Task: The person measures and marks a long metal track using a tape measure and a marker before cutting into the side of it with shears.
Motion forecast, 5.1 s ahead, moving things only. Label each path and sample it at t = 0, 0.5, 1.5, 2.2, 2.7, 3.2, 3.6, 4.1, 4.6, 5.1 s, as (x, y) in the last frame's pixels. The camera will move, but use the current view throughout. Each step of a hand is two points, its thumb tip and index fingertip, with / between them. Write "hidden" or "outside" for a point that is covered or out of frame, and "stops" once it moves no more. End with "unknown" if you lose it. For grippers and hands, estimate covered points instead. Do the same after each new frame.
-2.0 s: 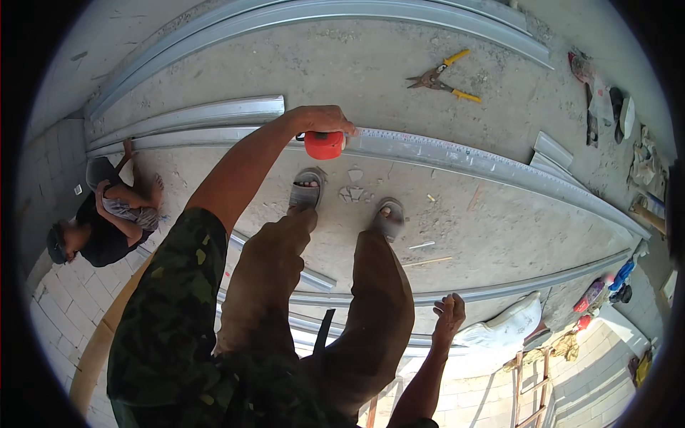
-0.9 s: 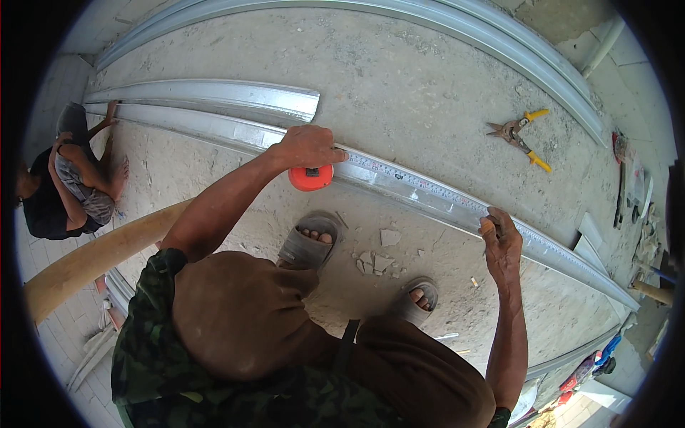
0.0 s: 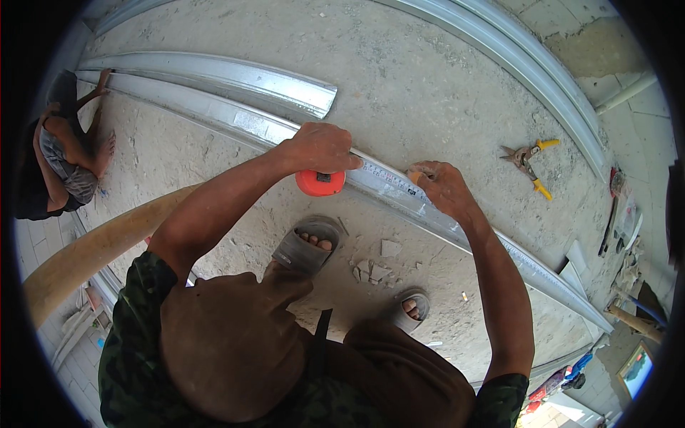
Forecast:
red tape measure: (320, 182) (323, 184) (313, 176) (300, 159) (301, 157) (307, 160) (304, 173) (302, 179) (323, 161) (323, 161)
left hand: (355, 166)/(329, 161) (360, 166)/(332, 161) (354, 163)/(324, 160) (338, 145)/(315, 149) (343, 142)/(317, 140) (350, 148)/(321, 149) (348, 171)/(335, 153) (334, 188)/(337, 155) (322, 121)/(319, 114) (270, 104)/(289, 107)
right hand: (416, 177)/(418, 169) (411, 177)/(412, 170) (393, 198)/(400, 181) (450, 410)/(406, 369) outside/(470, 426) (429, 361)/(426, 357) (444, 298)/(447, 292) (385, 199)/(389, 190) (387, 187)/(386, 187) (388, 191)/(387, 186)

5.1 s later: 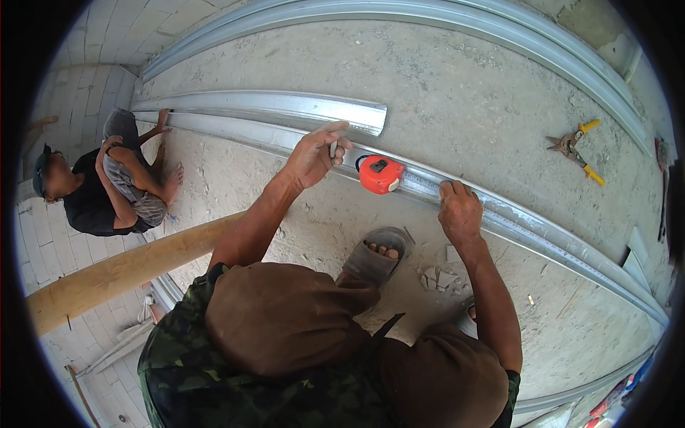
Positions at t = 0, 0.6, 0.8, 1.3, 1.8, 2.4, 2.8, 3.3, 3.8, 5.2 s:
left hand: (328, 126)/(346, 128) (329, 136)/(332, 126) (352, 127)/(354, 117) (405, 124)/(409, 128) outside outside outside outside/(210, 426) outside unknown
right hand: (447, 196)/(445, 192) (424, 196)/(425, 179) (426, 200)/(430, 192) (503, 253)/(510, 242) unknown

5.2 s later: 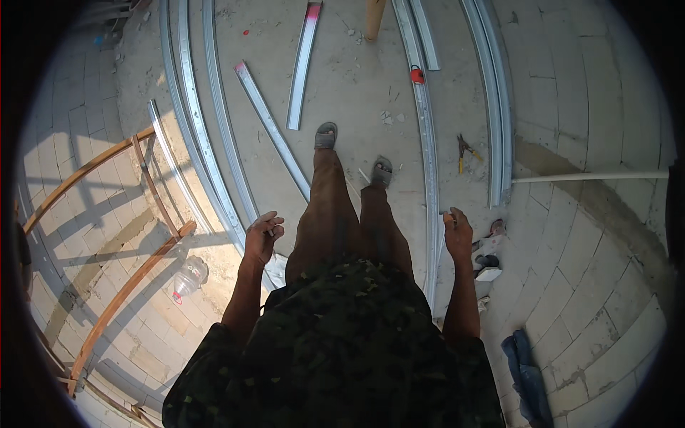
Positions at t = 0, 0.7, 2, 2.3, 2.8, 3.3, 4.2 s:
left hand: (271, 223)/(276, 211) (262, 240)/(261, 246) (440, 140)/(437, 137) (427, 145)/(426, 141) (422, 156)/(417, 149) (412, 108)/(407, 101) (388, 93)/(385, 88)
right hand: (445, 216)/(452, 210) (366, 292)/(369, 290) (273, 217)/(267, 211) (283, 220)/(281, 217) (318, 239)/(315, 235) (334, 241)/(332, 239) (334, 237)/(332, 237)

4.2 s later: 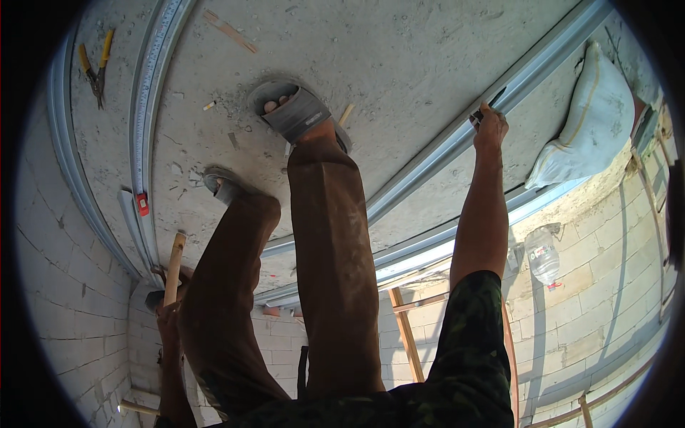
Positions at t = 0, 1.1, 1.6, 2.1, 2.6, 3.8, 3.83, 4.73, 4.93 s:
black marker with white end: (489, 106) (121, 233) (93, 238) (103, 187) (110, 182) (116, 176) (115, 176) (94, 151) (93, 140)
left hand: (179, 313)/(180, 305) (221, 316)/(224, 309) (167, 256)/(164, 251) (163, 202)/(141, 201) (160, 197)/(141, 194) (154, 208)/(136, 202) stops
right hand: (483, 103)/(483, 105) (122, 245)/(129, 213) (92, 241)/(97, 233) (102, 189)/(106, 186) (112, 185)/(112, 180) (116, 180)/(118, 176) (116, 180)/(119, 176) (94, 155)/(97, 150) (92, 143)/(95, 140)

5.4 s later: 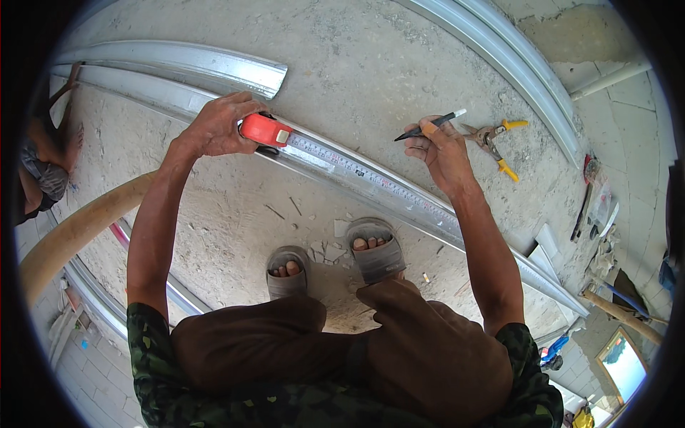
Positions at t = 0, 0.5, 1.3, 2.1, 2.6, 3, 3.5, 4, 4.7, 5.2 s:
red tape measure: (265, 131) (267, 131) (270, 126) (268, 126) (265, 132) (255, 153) (253, 165) stops
black marker with white end: (430, 125) (393, 133) (378, 129) (379, 130) (394, 127) (379, 143) (360, 154) (358, 159) (356, 164) (356, 165)
left hand: (247, 149)/(264, 110) (250, 148)/(265, 110) (254, 144)/(266, 107) (253, 145)/(265, 110) (248, 150)/(262, 116) (238, 170)/(252, 138) (238, 181)/(251, 149) stops
right hand: (427, 121)/(421, 123) (381, 136)/(382, 134) (366, 135)/(368, 136) (367, 138)/(365, 137) (379, 134)/(380, 131) (364, 150)/(364, 149) (345, 166)/(347, 163) (345, 172)/(345, 168) (343, 177)/(345, 173) (345, 179)/(344, 175)

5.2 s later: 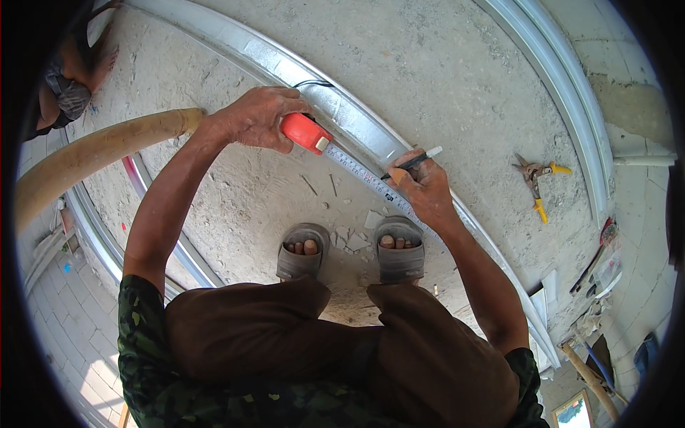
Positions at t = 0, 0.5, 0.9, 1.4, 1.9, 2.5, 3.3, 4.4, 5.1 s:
red tape measure: (306, 133) (308, 133) (308, 135) (310, 134) (308, 132) (310, 127) (298, 116) (327, 102) (333, 119)
black marker with white end: (411, 163) (411, 181) (400, 192) (424, 191) (453, 163) (418, 144) (410, 147) (515, 320) (520, 330)
left hand: (280, 148)/(305, 113) (280, 148)/(307, 113) (280, 153)/(307, 118) (284, 151)/(309, 118) (280, 150)/(308, 117) (284, 144)/(313, 103) (277, 119)/(301, 92) (305, 114)/(335, 84) (318, 120)/(329, 84)
right hand: (396, 173)/(396, 168) (394, 185)/(398, 174) (389, 196)/(389, 180) (410, 188)/(410, 177) (441, 165)/(442, 162) (418, 166)/(412, 166) (406, 169)/(415, 160) (513, 308)/(512, 304) (522, 316)/(521, 315)

